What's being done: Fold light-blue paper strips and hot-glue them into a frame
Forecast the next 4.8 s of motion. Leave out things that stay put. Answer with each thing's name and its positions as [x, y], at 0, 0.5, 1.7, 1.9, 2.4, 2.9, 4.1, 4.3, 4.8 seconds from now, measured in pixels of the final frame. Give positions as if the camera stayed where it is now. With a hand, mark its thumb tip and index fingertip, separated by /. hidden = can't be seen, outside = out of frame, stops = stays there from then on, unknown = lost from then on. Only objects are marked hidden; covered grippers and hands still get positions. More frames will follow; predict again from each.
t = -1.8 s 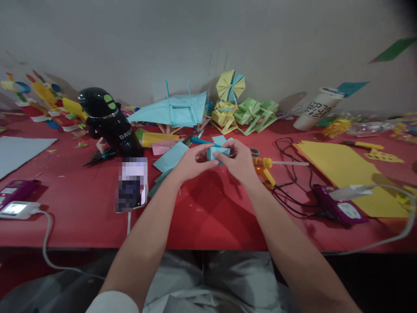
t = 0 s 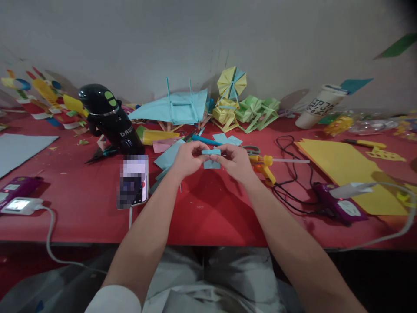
left hand: [212, 156]/[209, 154] [212, 154]/[211, 151] [208, 154]/[209, 151] stops

